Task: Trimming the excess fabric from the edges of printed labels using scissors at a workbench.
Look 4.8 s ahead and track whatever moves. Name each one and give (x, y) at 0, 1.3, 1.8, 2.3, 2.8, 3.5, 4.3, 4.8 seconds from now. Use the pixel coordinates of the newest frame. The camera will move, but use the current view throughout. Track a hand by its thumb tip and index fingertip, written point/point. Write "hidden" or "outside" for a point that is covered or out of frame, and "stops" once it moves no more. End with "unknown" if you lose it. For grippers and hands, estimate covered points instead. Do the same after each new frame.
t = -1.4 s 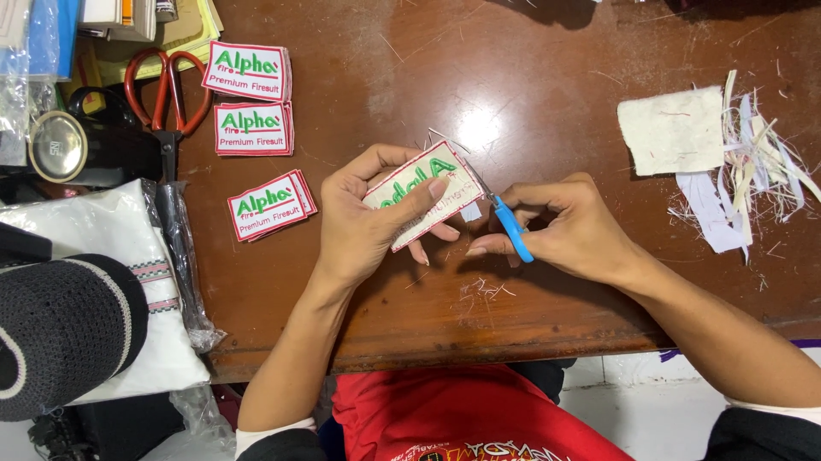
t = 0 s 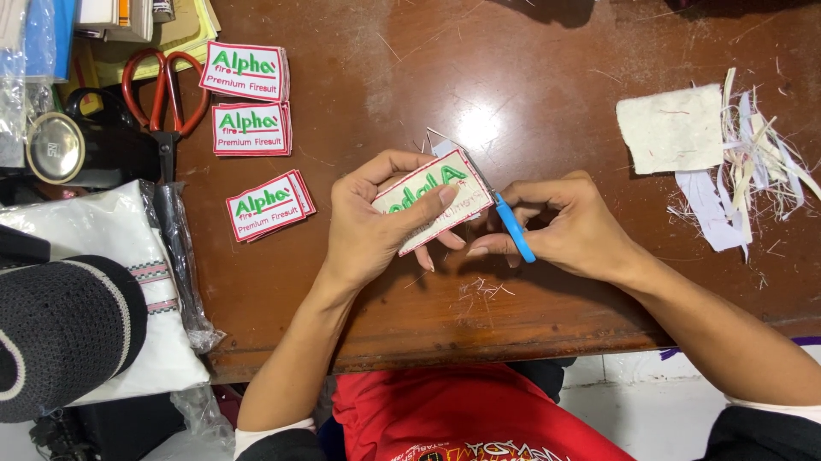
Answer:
white embroidered Alpha label with red border: (432, 201) (433, 204) (451, 193) (445, 233) (439, 235) (432, 230) (459, 244) (458, 246)
small blue-handled scissors: (503, 210) (505, 210) (547, 173) (522, 195) (521, 193) (527, 171) (536, 168) (530, 174)
left hand: (456, 198)/(446, 172) (457, 203)/(450, 176) (463, 221)/(478, 203) (480, 235)/(462, 222) (475, 231)/(460, 223) (464, 230)/(451, 220) (494, 246)/(479, 240) (492, 252)/(478, 243)
right hand: (476, 248)/(486, 232) (475, 249)/(486, 230) (505, 212)/(500, 196) (497, 226)/(497, 213) (493, 223)/(491, 211) (498, 199)/(499, 193) (500, 196)/(502, 193) (496, 209)/(498, 192)

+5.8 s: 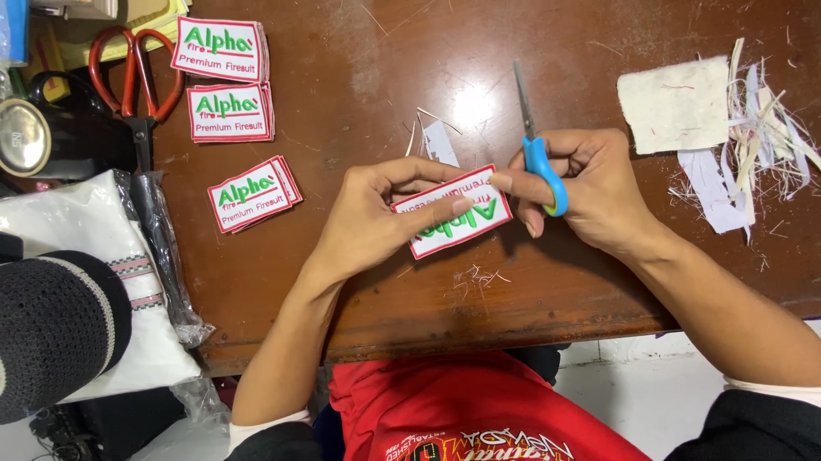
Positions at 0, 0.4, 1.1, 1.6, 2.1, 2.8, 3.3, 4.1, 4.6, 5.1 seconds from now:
white embroidered Alpha label with red border: (452, 211) (457, 179) (472, 168) (456, 172) (504, 148) (515, 134) (512, 137) (515, 142) (521, 137) (526, 129)
small blue-handled scissors: (534, 150) (534, 147) (554, 132) (527, 154) (571, 121) (584, 112) (581, 114) (585, 123) (592, 119) (598, 111)
left hand: (467, 206)/(465, 176) (430, 157)/(447, 139) (381, 130)/(439, 148) (442, 181)/(444, 160) (442, 209)/(448, 194) (445, 209)/(468, 204) (442, 187)/(451, 183) (444, 185)/(446, 182) (435, 183)/(435, 183) (416, 179)/(436, 170)
right hand: (493, 179)/(503, 184) (495, 178)/(498, 171) (510, 162)/(515, 159) (490, 192)/(491, 175) (523, 155)/(538, 167) (531, 141)/(558, 164) (530, 144)/(559, 166) (529, 149)/(544, 162) (533, 144)/(553, 165) (542, 137)/(572, 168)

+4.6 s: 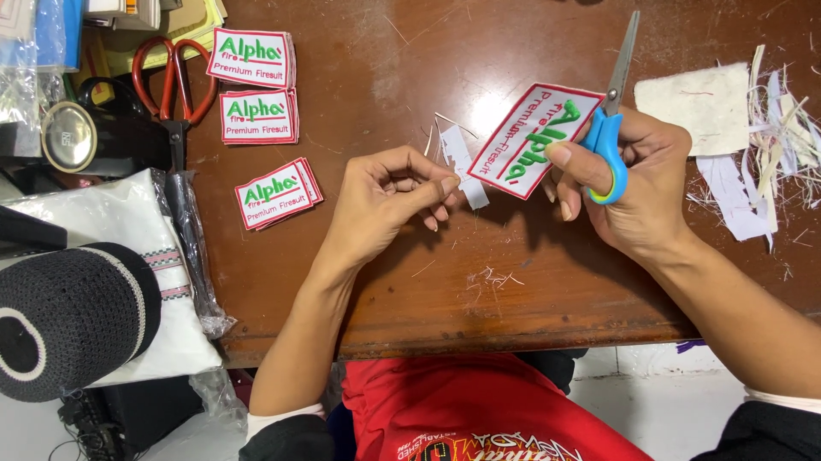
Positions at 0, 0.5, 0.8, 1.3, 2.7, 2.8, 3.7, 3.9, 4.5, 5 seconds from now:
white embroidered Alpha label with red border: (535, 141) (540, 133) (517, 155) (446, 146) (435, 220) stops
small blue-handled scissors: (605, 123) (611, 116) (578, 127) (556, 142) (514, 190) stops
left hand: (450, 184)/(450, 184) (432, 180)/(452, 172) (460, 187)/(470, 152) (471, 184)/(463, 165) (480, 222)/(482, 222) (479, 221)/(482, 218) (478, 210)/(479, 216) (478, 207)/(479, 214) (479, 214)/(482, 214) (476, 220)/(483, 213)
right hand: (547, 147)/(567, 168) (556, 141)/(586, 172) (534, 161)/(558, 176) (516, 172)/(505, 168) (492, 217)/(495, 218) (492, 217)/(497, 217) (494, 217)/(502, 212) stops

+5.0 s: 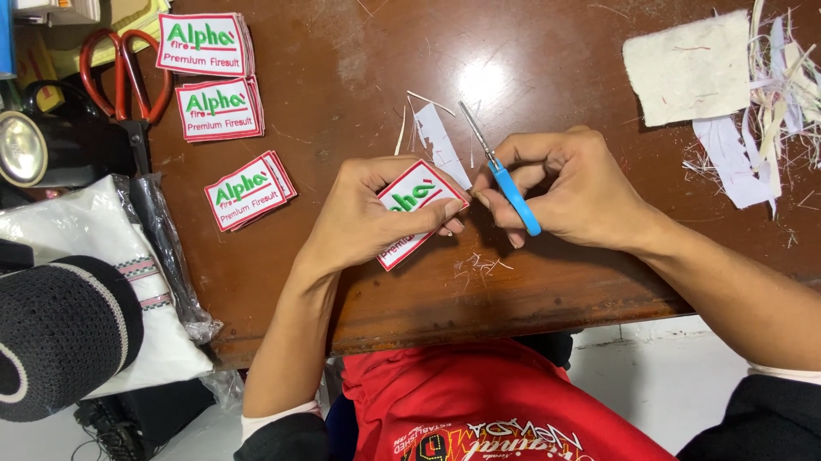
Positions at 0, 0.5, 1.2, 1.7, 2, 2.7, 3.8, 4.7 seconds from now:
white embroidered Alpha label with red border: (414, 213) (412, 215) (391, 209) (359, 206) (360, 208) (361, 208) (404, 215) (414, 219)
small blue-handled scissors: (499, 173) (502, 172) (513, 168) (489, 233) (489, 231) (487, 229) (513, 172) (521, 156)
left hand: (454, 210)/(461, 202) (456, 205)/(455, 199) (438, 197)/(429, 197) (402, 192)/(400, 188) (406, 190)/(400, 189) (408, 190)/(408, 191) (452, 197)/(462, 184) (459, 207)/(461, 199)
right hand: (477, 207)/(482, 198) (477, 203)/(481, 195) (483, 216)/(499, 201) (486, 295)/(504, 271) (485, 291)/(504, 269) (484, 290)/(498, 270) (478, 225)/(466, 189) (481, 193)/(483, 191)

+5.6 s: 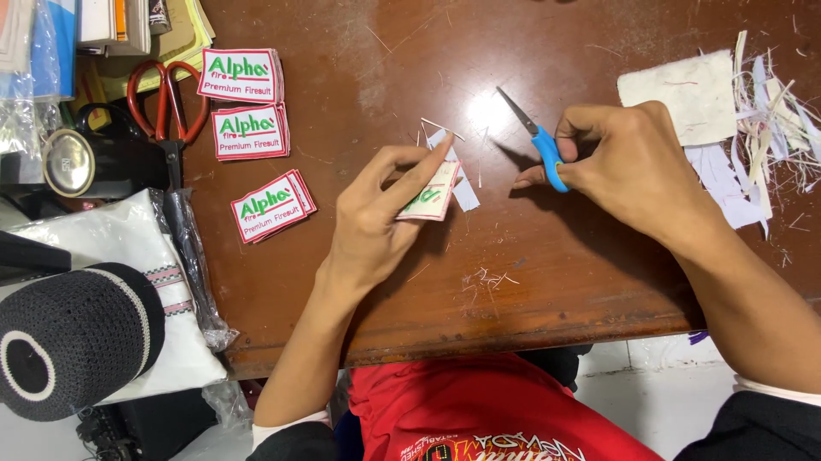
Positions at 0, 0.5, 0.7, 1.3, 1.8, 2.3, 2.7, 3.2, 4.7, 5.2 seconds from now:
white embroidered Alpha label with red border: (426, 191) (438, 202) (463, 202) (465, 250) (464, 241) (457, 228) (459, 235) (460, 236) (456, 237) (463, 223)
small blue-handled scissors: (543, 140) (535, 141) (525, 155) (497, 196) (495, 188) (528, 180) (524, 219) (518, 223) (514, 211) (522, 170)
left hand: (444, 186)/(447, 143) (477, 238)/(464, 143) (463, 195)/(479, 148) (477, 209)/(473, 206) (458, 190)/(458, 193) (443, 176)/(443, 176) (447, 186)/(447, 185) (438, 179)/(440, 180) (430, 171)/(432, 172) (430, 163)/(429, 160)
right hand: (517, 182)/(577, 173) (500, 194)/(506, 146) (487, 202)/(494, 182) (481, 237)/(485, 215) (480, 232)/(484, 206) (513, 241)/(528, 199) (527, 275)/(542, 241) (521, 279)/(527, 247) (520, 264)/(523, 241) (494, 209)/(498, 182)

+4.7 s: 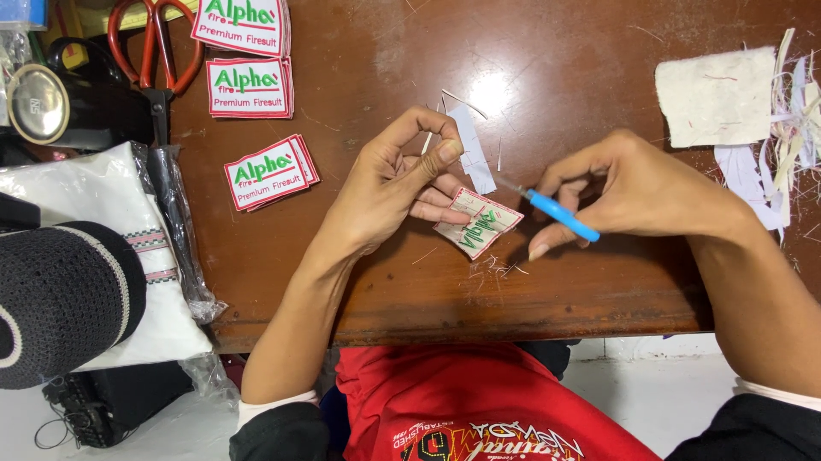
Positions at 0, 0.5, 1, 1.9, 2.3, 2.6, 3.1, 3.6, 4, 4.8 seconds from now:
white embroidered Alpha label with red border: (477, 223) (485, 209) (597, 44) (464, 115) (460, 110) (469, 111) (449, 137) (472, 147) (489, 197) (470, 195)
small blue-handled scissors: (538, 200) (555, 157) (763, 20) (575, 168) (612, 108) (598, 104) (562, 137) (587, 125) (575, 135) (518, 186)
left hand: (458, 149)/(457, 150) (457, 140)/(454, 137) (467, 146)/(456, 147) (453, 136)/(462, 106) (451, 138)/(461, 105) (463, 145)/(470, 111) (469, 143)/(404, 59) (483, 152)/(449, 156) (503, 171)/(510, 147) (472, 155)/(462, 132)
right hand: (539, 256)/(543, 233) (520, 196)/(526, 168) (654, 44)/(706, 37) (534, 165)/(557, 135) (547, 128)/(586, 106) (538, 150)/(559, 119) (513, 185)/(530, 151) (528, 160)/(556, 137) (522, 175)/(551, 143) (496, 224)/(504, 194)

